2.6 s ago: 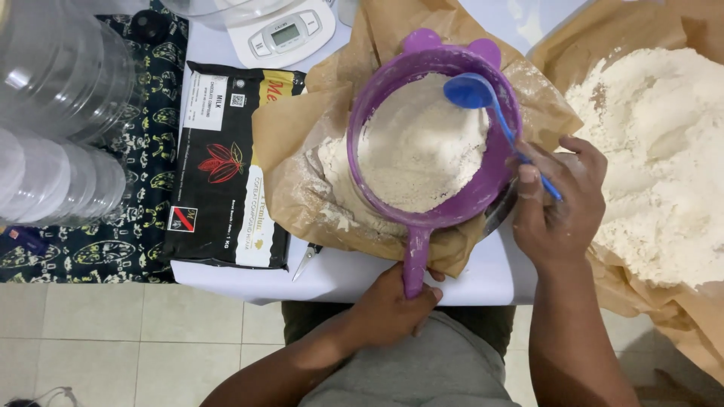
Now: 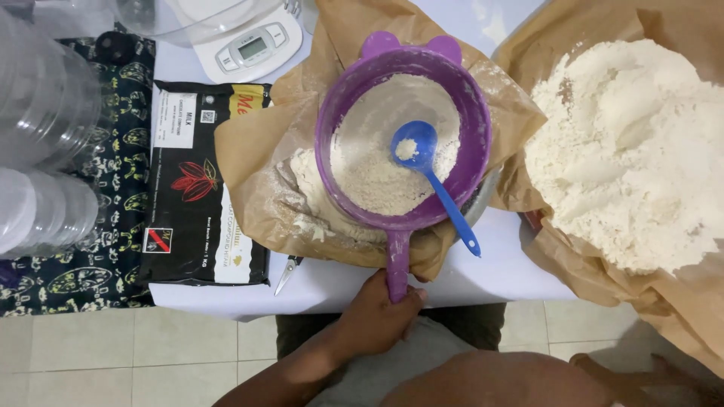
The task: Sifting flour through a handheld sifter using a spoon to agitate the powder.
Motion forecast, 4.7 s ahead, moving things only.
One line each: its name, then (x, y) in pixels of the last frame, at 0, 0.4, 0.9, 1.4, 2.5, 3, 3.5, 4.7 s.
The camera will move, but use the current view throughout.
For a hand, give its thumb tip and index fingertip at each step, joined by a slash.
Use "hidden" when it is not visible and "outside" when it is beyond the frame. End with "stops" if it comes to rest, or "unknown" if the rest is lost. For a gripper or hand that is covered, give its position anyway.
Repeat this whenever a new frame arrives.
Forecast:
blue plastic spoon: (434, 181) (434, 181) (443, 163) (444, 106) (458, 112) (497, 152) (476, 142) (483, 151)
left hand: (425, 292)/(412, 305) (425, 295)/(408, 319) (425, 295)/(421, 291) (425, 295)/(423, 288) (425, 295)/(420, 292) (425, 296)/(419, 296) (428, 297)/(420, 297) (424, 293)/(422, 291)
right hand: outside (472, 272)/(492, 233) (480, 200)/(469, 183) (500, 103)/(476, 105) (486, 134)/(483, 124) (525, 166)/(519, 168) (500, 146)/(501, 136) (515, 153)/(517, 149)

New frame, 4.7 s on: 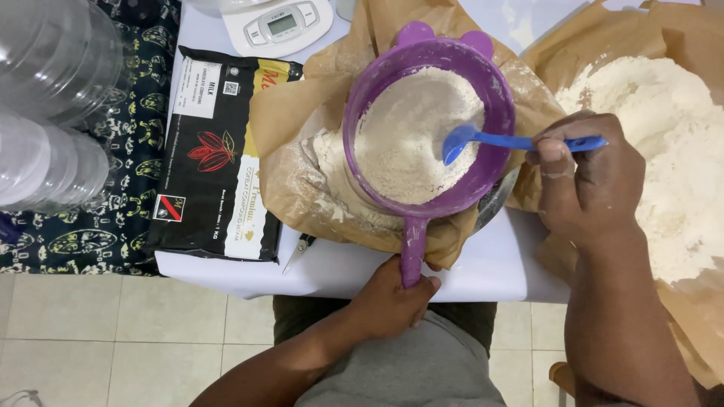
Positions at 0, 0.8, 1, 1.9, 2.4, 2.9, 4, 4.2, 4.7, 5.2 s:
blue plastic spoon: (511, 142) (477, 132) (501, 132) (484, 121) (509, 140) (480, 164) (492, 178) (489, 173) (492, 120) (499, 183)
left hand: (437, 279)/(434, 278) (436, 279)/(430, 283) (436, 279)/(416, 305) (437, 279)/(415, 308) (437, 278)/(411, 304) (435, 279)/(410, 308) (436, 281)/(413, 306) (438, 282)/(412, 312) stops
right hand: (554, 142)/(552, 139) (499, 147)/(504, 137) (533, 141)/(532, 142) (512, 120)/(513, 123) (547, 136)/(549, 138) (500, 166)/(496, 178) (520, 192)/(516, 193) (510, 183)/(504, 197) (523, 128)/(508, 139) (547, 196)/(535, 195)

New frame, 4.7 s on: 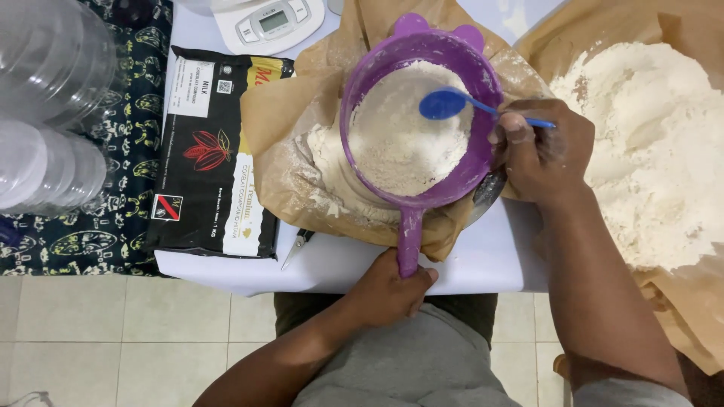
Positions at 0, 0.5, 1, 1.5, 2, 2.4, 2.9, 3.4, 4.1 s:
purple handheld sifter: (422, 121) (426, 115) (425, 115) (425, 116) (431, 114) stops
blue plastic spoon: (484, 107) (492, 170) (484, 149) (478, 142) (472, 75) (438, 167) (491, 85) (487, 172) (447, 143)
left hand: (435, 273)/(410, 310) (433, 271)/(409, 304) (432, 270)/(407, 303) (432, 270)/(410, 302) (430, 269)/(410, 291) (428, 265)/(407, 280) (433, 269)/(404, 280) (437, 269)/(413, 284) (427, 254)/(425, 274)
right hand: (515, 115)/(502, 127) (539, 181)/(528, 181) (526, 160)/(515, 168) (511, 142)/(499, 163) (514, 101)/(496, 93) (470, 177)/(460, 173) (532, 133)/(501, 119) (524, 171)/(502, 187) (463, 112)/(445, 138)

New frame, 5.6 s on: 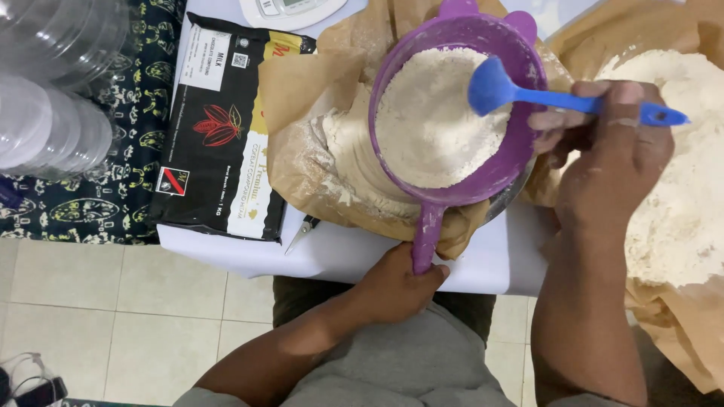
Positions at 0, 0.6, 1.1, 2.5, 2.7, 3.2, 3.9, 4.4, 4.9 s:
blue plastic spoon: (560, 101) (495, 91) (540, 131) (455, 165) (517, 170) (479, 78) (532, 112) (441, 165) (501, 123)
right hand: (628, 86)/(578, 97) (539, 85)/(498, 89) (558, 131)/(544, 142) (480, 181)/(450, 157) (532, 190)/(512, 163) (482, 108)/(477, 78) (537, 126)/(526, 105) (456, 190)/(434, 164) (523, 163)/(489, 122)

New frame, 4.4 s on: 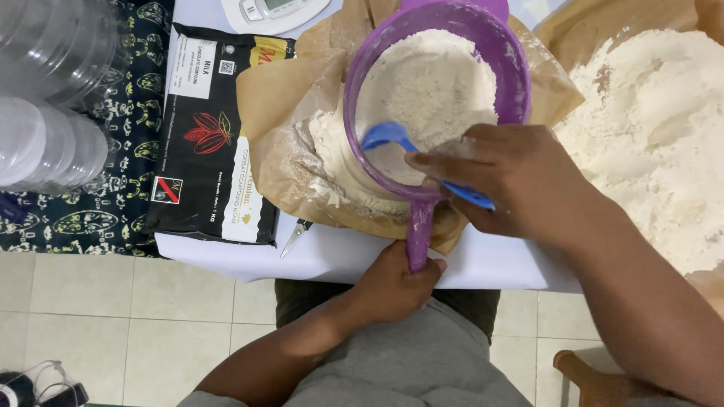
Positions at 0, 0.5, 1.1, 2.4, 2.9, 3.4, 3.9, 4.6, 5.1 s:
blue plastic spoon: (424, 162) (483, 116) (505, 126) (498, 158) (513, 107) (464, 142) (443, 113) (570, 86) (477, 142)
right hand: (441, 186)/(416, 161) (508, 155)/(470, 116) (503, 130)/(506, 124) (538, 158)/(526, 148) (536, 90)/(525, 80) (486, 122)/(474, 130) (511, 51)/(494, 79) (689, 67)/(648, 79) (556, 119)/(538, 129)

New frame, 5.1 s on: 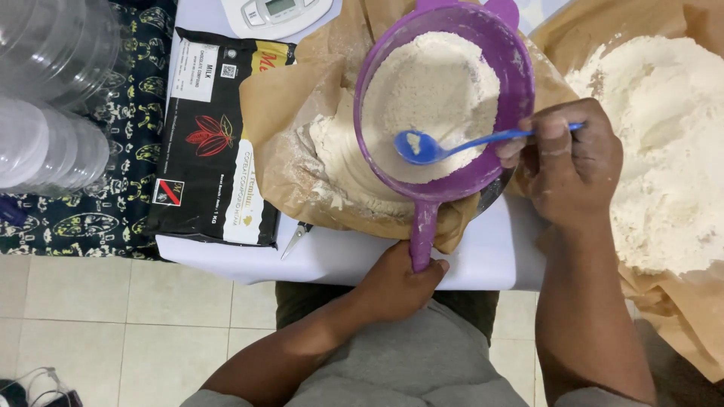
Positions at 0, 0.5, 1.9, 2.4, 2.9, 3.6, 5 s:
blue plastic spoon: (481, 141) (498, 109) (529, 83) (509, 113) (519, 117) (482, 40) (491, 79)
right hand: (558, 118)/(540, 128) (578, 81)/(561, 98) (605, 85)/(587, 94) (581, 115)/(567, 120) (568, 116)/(545, 139) (529, 3)/(533, 22) (530, 106)/(510, 84)

